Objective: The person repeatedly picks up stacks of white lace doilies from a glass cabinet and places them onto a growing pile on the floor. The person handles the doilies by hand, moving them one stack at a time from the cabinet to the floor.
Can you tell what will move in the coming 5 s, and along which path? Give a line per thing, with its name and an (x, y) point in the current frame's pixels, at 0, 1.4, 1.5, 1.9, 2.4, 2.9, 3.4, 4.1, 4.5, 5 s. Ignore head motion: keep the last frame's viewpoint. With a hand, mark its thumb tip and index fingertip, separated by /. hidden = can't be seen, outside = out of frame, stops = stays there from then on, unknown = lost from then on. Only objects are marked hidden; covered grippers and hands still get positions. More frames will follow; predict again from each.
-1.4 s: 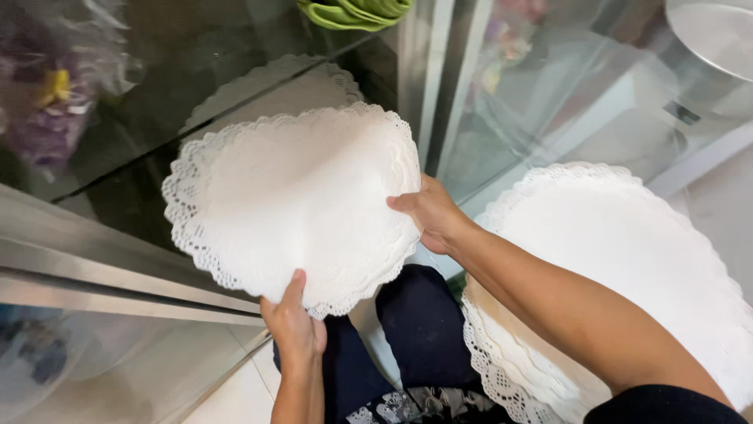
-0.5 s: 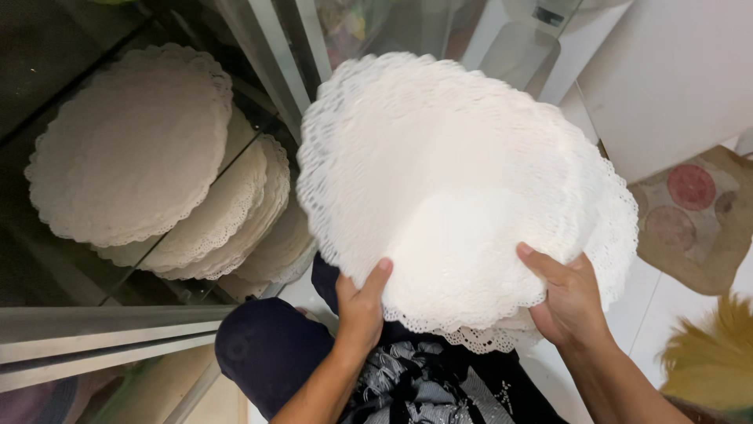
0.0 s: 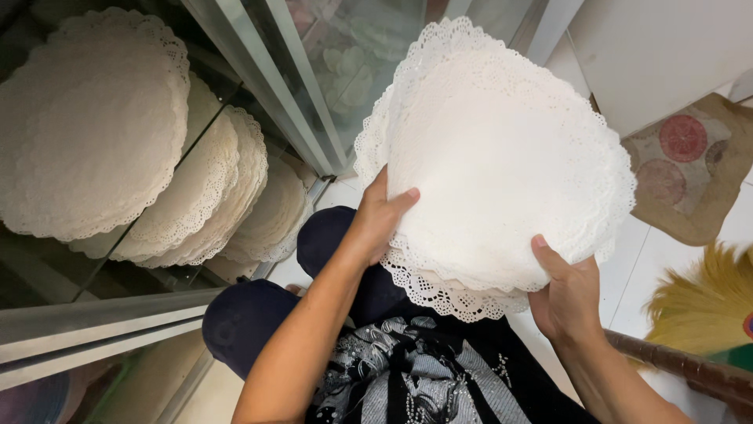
stack of white lace doilies: (506, 165) (441, 111) stops
stack of white lace doilies: (88, 124) (88, 124) (88, 124) (88, 124) (88, 124) (82, 139) (68, 140) (72, 136) (81, 147) (97, 169)
left hand: (417, 187)/(400, 160) (382, 164)/(357, 132) (369, 168)/(349, 139) (210, 175)/(177, 158) (52, 228)/(4, 240) (43, 225)/(3, 237) (59, 224)/(20, 233) (21, 227)/(48, 228) (87, 215)/(59, 223) (122, 239)/(93, 239)
right hand: (531, 236)/(558, 207) (592, 170)/(613, 154) (546, 152)/(566, 125) (237, 136)/(233, 128) (179, 71)/(173, 53) (159, 69)/(182, 54) (126, 107)/(148, 86) (146, 121)/(159, 116) (154, 127)/(167, 122) (195, 139)/(208, 121)

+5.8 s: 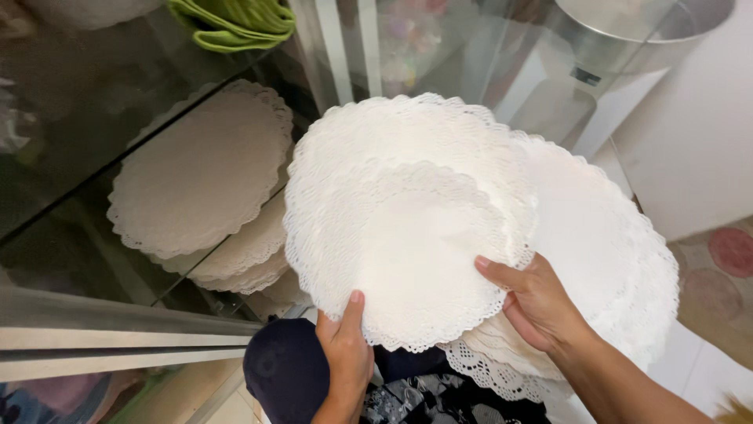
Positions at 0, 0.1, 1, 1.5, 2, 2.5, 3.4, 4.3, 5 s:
stack of white lace doilies: (409, 218) (439, 220) (535, 232) (533, 242) (535, 236) (501, 186) stops
stack of white lace doilies: (200, 168) (200, 168) (200, 168) (200, 168) (200, 168) (200, 168) (200, 168) (200, 168) (177, 171)
left hand: (356, 295)/(337, 267) (374, 286)/(357, 255) (456, 239)/(450, 214) (461, 230)/(439, 204) (458, 232)/(430, 206) (450, 233)/(437, 220) (257, 248)/(240, 230) (160, 240)/(127, 236) (168, 235)/(137, 231)
right hand: (476, 262)/(473, 239) (505, 272)/(551, 280) (558, 317)/(552, 342) (570, 321)/(548, 341) (542, 333)/(514, 358) (483, 347)/(470, 369) (272, 163)/(274, 156) (267, 122)/(279, 131) (208, 145)/(243, 135)

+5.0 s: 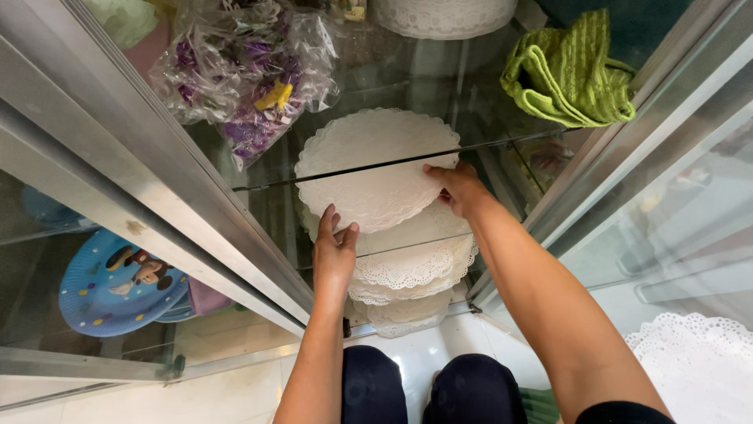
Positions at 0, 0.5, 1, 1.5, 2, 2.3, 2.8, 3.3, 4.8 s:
stack of white lace doilies: (379, 170) (370, 166) (368, 165) (367, 169) (373, 186) (379, 192) (399, 214) (453, 282) outside
left hand: (353, 226)/(330, 206) (345, 222)/(330, 209) (340, 226)/(328, 213) (346, 213)/(360, 218) (353, 230)/(338, 220) (360, 238)/(346, 229) (373, 267)/(360, 254) (418, 375)/(411, 337) outside/(651, 418)
right hand: (421, 165)/(447, 167) (414, 168)/(430, 167) (403, 155)/(409, 155) (414, 168)/(427, 161) (440, 161)/(455, 151) (432, 193)/(445, 185) (461, 230)/(470, 212) (570, 366)/(563, 310) outside

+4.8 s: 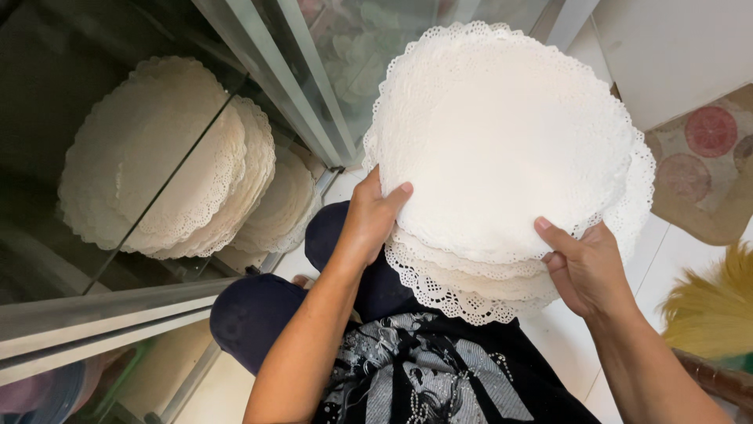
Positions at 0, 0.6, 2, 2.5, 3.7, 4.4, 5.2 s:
stack of white lace doilies: (500, 144) (499, 144) (508, 127) stops
stack of mixed-size cream lace doilies: (159, 159) (159, 159) (159, 159) (159, 159) (182, 147) (200, 159) (238, 175)
left hand: (408, 185)/(405, 160) (399, 174)/(400, 151) (334, 198)/(335, 188) (172, 241)/(148, 243) (123, 220)/(132, 238) (172, 223)/(156, 234) (186, 244)/(180, 244)
right hand: (536, 222)/(545, 210) (544, 227)/(580, 236) (252, 191)/(249, 181) (218, 157)/(243, 128) (200, 145)/(226, 128) (183, 115)/(217, 137) (253, 159)/(259, 155)

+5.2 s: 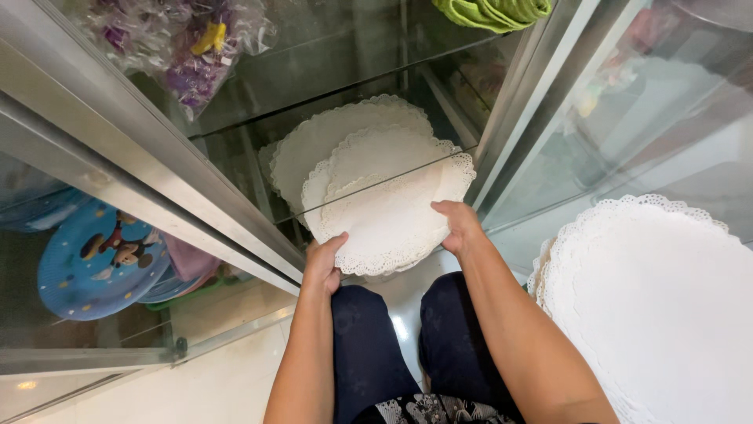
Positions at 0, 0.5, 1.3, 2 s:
stack of mixed-size cream lace doilies: (386, 203) (397, 218) (480, 262) (692, 308)
left hand: (346, 235)/(335, 230) (354, 252)/(341, 236) (402, 291)/(402, 278) (550, 280)/(541, 254)
right hand: (431, 204)/(430, 202) (437, 229)/(456, 209) (529, 292)/(560, 244) (672, 399)/(714, 378)

